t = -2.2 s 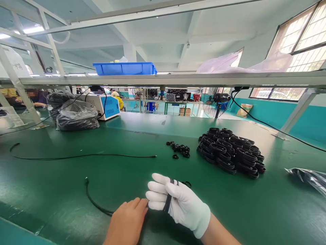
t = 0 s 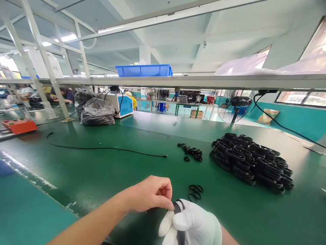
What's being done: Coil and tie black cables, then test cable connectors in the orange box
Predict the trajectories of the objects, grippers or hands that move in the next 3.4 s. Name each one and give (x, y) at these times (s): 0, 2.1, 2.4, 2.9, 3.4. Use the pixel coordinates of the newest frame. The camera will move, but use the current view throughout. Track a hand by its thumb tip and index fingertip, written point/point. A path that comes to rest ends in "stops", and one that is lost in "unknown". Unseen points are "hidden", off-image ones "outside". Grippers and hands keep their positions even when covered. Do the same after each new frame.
black cable: (179, 219) (180, 212) (178, 205) (178, 208) (175, 205)
left hand: (173, 207)/(168, 203) (173, 201)/(187, 207) (172, 196)/(184, 204) (176, 196)/(175, 192) (168, 198)/(175, 199)
right hand: (177, 221)/(162, 229) (191, 204)/(177, 179) (171, 223)/(163, 184) (169, 215)/(164, 213) (168, 232)/(163, 226)

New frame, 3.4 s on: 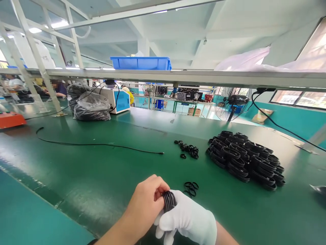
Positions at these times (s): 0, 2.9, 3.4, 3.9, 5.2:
black cable: (169, 203) (175, 188) (168, 199) (169, 182) (174, 197)
left hand: (162, 196)/(169, 197) (155, 194)/(163, 184) (167, 219)/(168, 202) unknown
right hand: (160, 231)/(155, 225) (162, 200)/(160, 176) (159, 215)/(166, 172) (170, 204)/(161, 190) (177, 201)/(158, 194)

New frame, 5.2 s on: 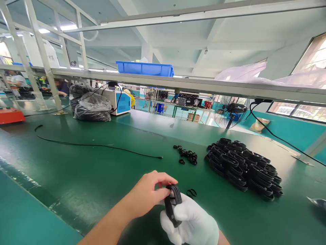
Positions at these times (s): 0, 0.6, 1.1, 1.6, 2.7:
black cable: (173, 203) (166, 193) (164, 196) stops
left hand: (167, 190)/(175, 183) (163, 176)/(163, 182) (157, 191)/(164, 184) (155, 189)/(164, 189) (160, 189)/(166, 182)
right hand: (176, 207)/(157, 199) (162, 200)/(160, 184) (159, 212)/(156, 194) (161, 217)/(155, 194) (170, 194)/(152, 202)

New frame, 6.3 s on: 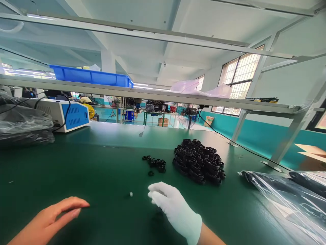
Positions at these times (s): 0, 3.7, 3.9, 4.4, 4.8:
black cable: hidden (146, 235) outside (146, 243) hidden
black cable: (89, 206) outside outside outside outside
right hand: (153, 195)/(147, 192) (145, 214)/(140, 211) outside (153, 231)/(141, 227) outside

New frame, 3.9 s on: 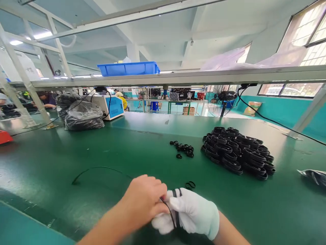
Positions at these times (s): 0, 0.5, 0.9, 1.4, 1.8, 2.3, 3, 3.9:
black cable: (175, 211) (178, 199) hidden hidden hidden hidden hidden hidden
black cable: (172, 212) (178, 199) (173, 209) (171, 206) (176, 192) (167, 221) (176, 218) (183, 218)
left hand: (167, 205)/(164, 204) (151, 198)/(157, 204) (163, 213)/(162, 214) (155, 192)/(158, 204) (156, 209)/(161, 216) (162, 209)/(159, 202) (170, 199)/(165, 196) (173, 220)/(174, 220)
right hand: (171, 202)/(161, 202) (187, 188)/(175, 186) (164, 200)/(158, 198) unknown

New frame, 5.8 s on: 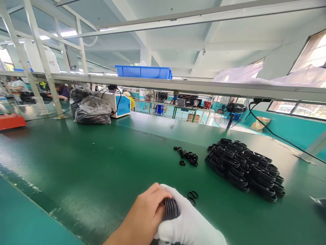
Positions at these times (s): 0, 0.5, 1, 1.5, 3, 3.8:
black cable: (171, 210) (172, 219) (169, 217) (171, 213) (174, 209) (170, 216)
left hand: (162, 202)/(175, 205) (168, 204)/(169, 204) (163, 201)/(170, 203) (161, 200)/(171, 201) (175, 228)/(175, 231) (158, 206)/(164, 204)
right hand: (159, 240)/(152, 204) (161, 223)/(155, 223) (159, 233)/(156, 228) (160, 231)/(158, 228) (165, 210)/(170, 212) (158, 236)/(153, 221)

